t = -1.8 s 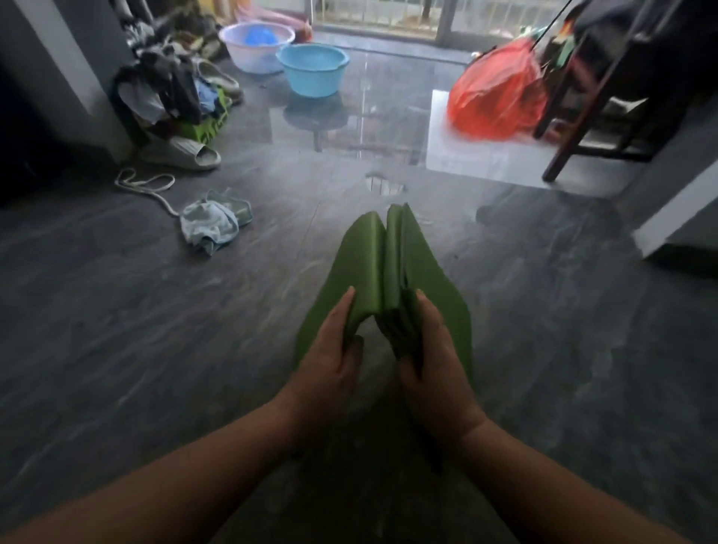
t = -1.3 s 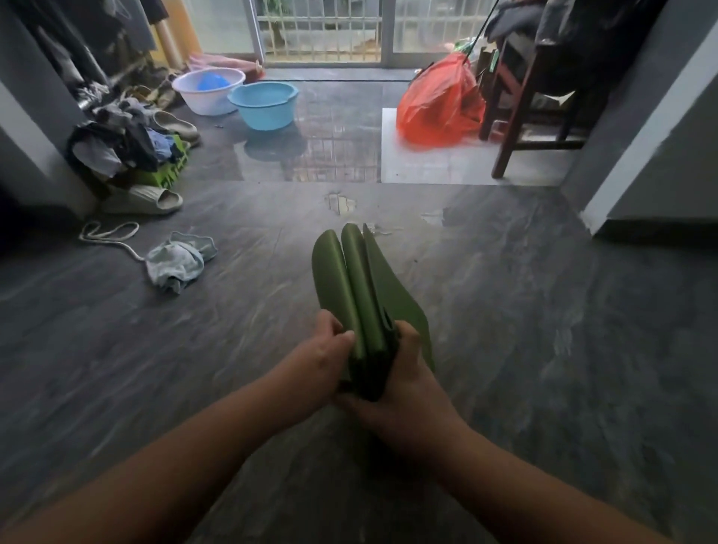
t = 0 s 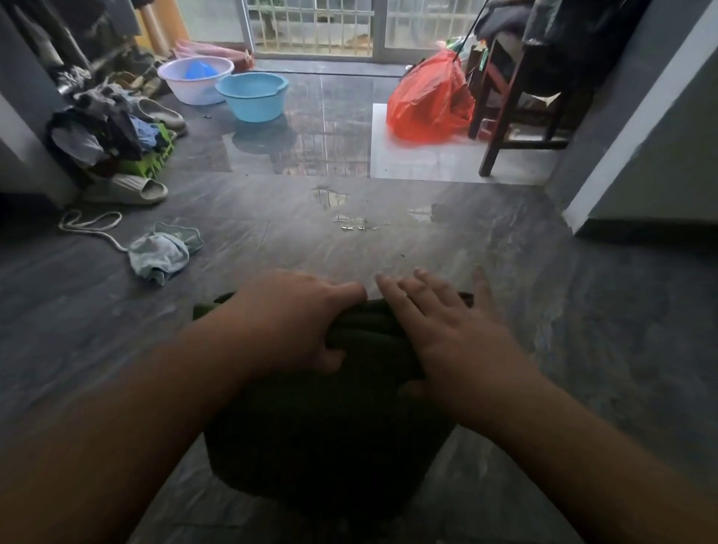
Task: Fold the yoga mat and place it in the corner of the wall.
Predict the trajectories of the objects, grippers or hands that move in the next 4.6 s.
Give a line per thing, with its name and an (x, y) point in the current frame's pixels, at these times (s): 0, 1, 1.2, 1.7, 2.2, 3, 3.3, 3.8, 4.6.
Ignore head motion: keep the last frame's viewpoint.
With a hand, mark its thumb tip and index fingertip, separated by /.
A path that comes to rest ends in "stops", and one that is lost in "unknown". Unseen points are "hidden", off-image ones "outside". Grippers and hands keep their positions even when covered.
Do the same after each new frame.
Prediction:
green yoga mat: (331, 409) (368, 373) (366, 392) (367, 395) (365, 394) (368, 403) (367, 407) stops
left hand: (353, 351)/(367, 305) (323, 454)/(334, 436) (313, 480)/(337, 445) (326, 506)/(347, 432) (313, 491)/(322, 433) (347, 417)/(339, 379) (343, 349)/(337, 314) (348, 337)/(343, 316) (322, 416)/(297, 376)
right hand: (395, 385)/(380, 268) (405, 466)/(393, 445) (401, 494)/(381, 462) (401, 506)/(386, 442) (412, 509)/(402, 461) (404, 449)/(412, 416) (394, 355)/(398, 318) (382, 349)/(396, 319) (413, 429)/(436, 387)

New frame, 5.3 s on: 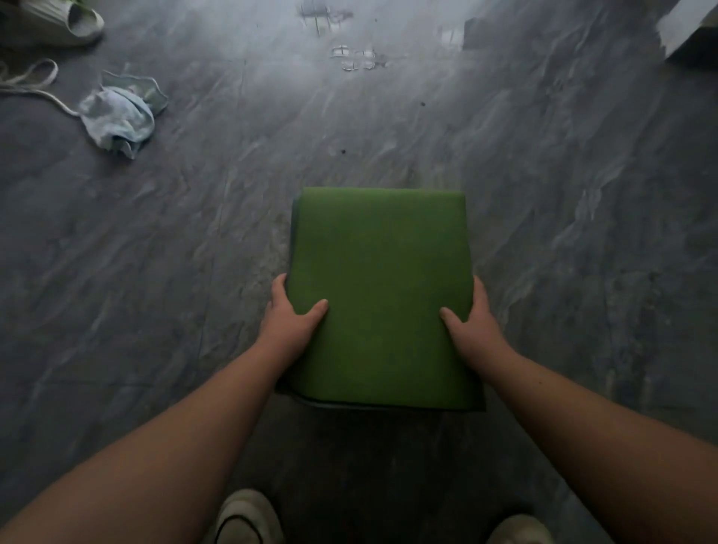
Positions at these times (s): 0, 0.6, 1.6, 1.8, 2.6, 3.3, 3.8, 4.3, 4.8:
green yoga mat: (381, 297) hidden hidden hidden hidden hidden hidden outside outside

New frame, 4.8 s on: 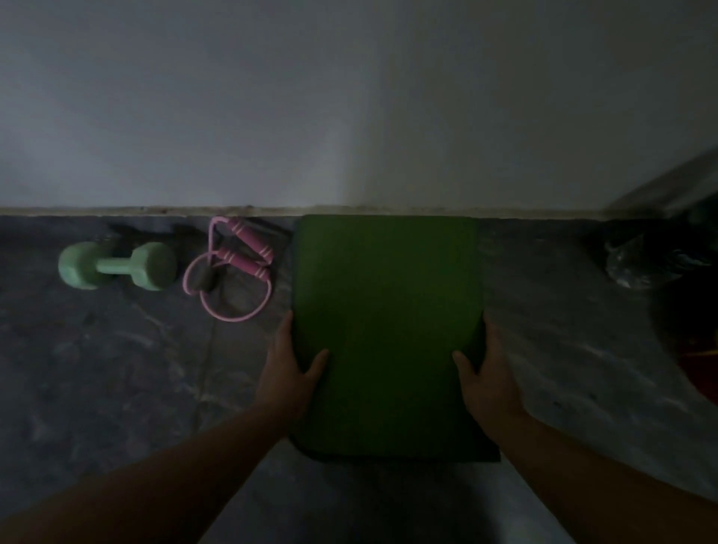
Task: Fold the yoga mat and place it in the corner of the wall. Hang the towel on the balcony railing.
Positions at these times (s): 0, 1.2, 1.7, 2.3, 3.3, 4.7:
green yoga mat: (388, 337) (294, 343) (294, 343) (294, 343) hidden hidden

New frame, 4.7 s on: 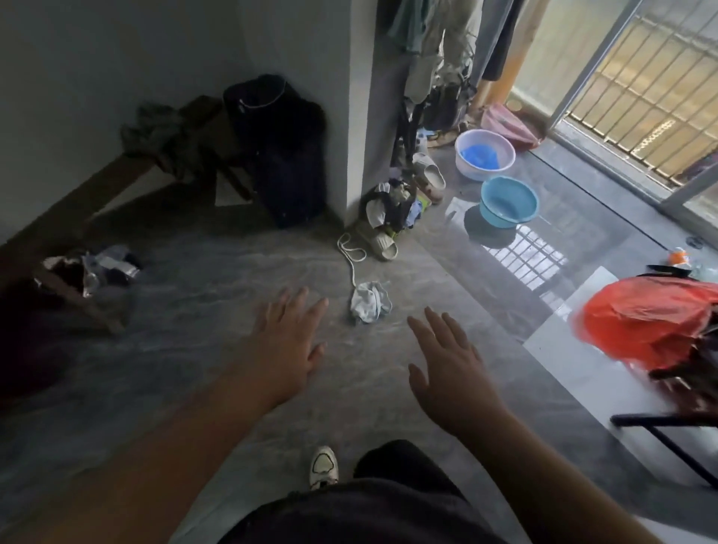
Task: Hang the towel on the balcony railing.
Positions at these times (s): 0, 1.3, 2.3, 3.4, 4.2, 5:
pale cartoon-print towel: (369, 302) (367, 297) (382, 207) (548, 138) outside outside
left hand: (323, 340)/(322, 294) (357, 315)/(364, 299) (368, 191)/(374, 187) (552, 71)/(545, 84) outside outside
right hand: (410, 362)/(413, 310) (373, 313)/(368, 296) (391, 218)/(388, 203) (626, 112)/(614, 116) outside outside

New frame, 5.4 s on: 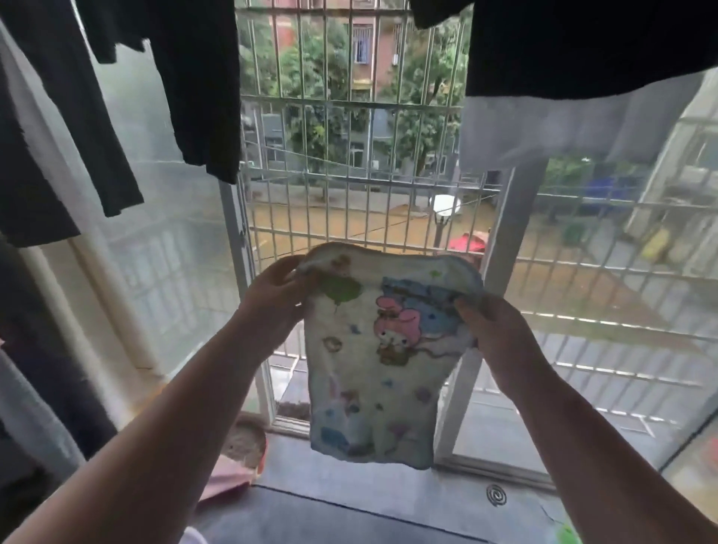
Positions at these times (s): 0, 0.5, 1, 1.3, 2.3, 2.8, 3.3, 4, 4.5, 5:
pale cartoon-print towel: (384, 350) (361, 244) (343, 200) (354, 186) (383, 165) (380, 177) (379, 190) (380, 189) (381, 193) (372, 173)
left hand: (325, 275)/(328, 266) (323, 194)/(322, 198) (312, 170)/(318, 166) (328, 159)/(332, 159) (362, 139)/(368, 141) (370, 168)/(371, 153) (371, 186)/(368, 178) (371, 181)/(376, 177) (371, 181)/(376, 174) (393, 193)/(401, 179)
right hand: (453, 294)/(449, 295) (400, 211)/(403, 214) (380, 185)/(379, 181) (398, 175)/(393, 175) (420, 150)/(413, 150) (394, 169)/(404, 156) (397, 185)/(399, 173) (397, 187)/(397, 185) (403, 182)/(405, 175) (420, 207)/(431, 198)

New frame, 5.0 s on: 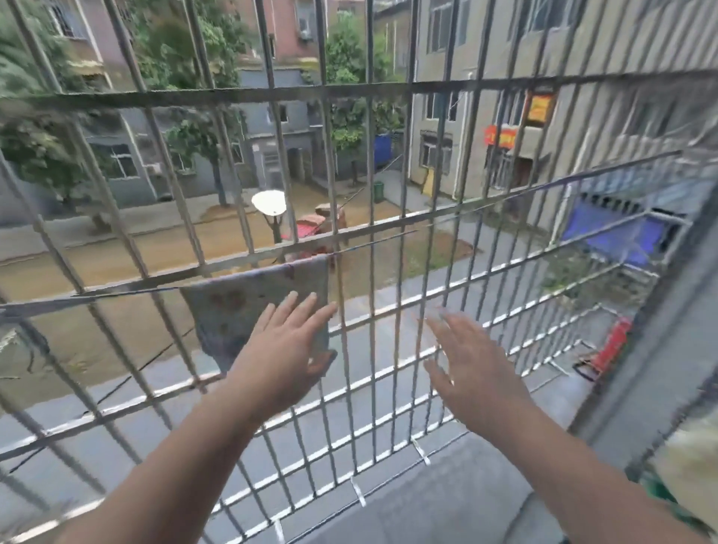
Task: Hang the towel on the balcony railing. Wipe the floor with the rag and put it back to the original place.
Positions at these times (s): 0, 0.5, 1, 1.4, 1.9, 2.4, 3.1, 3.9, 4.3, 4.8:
left hand: (338, 346)/(338, 295) outside/(625, 524) unknown
right hand: (429, 358)/(430, 316) outside unknown

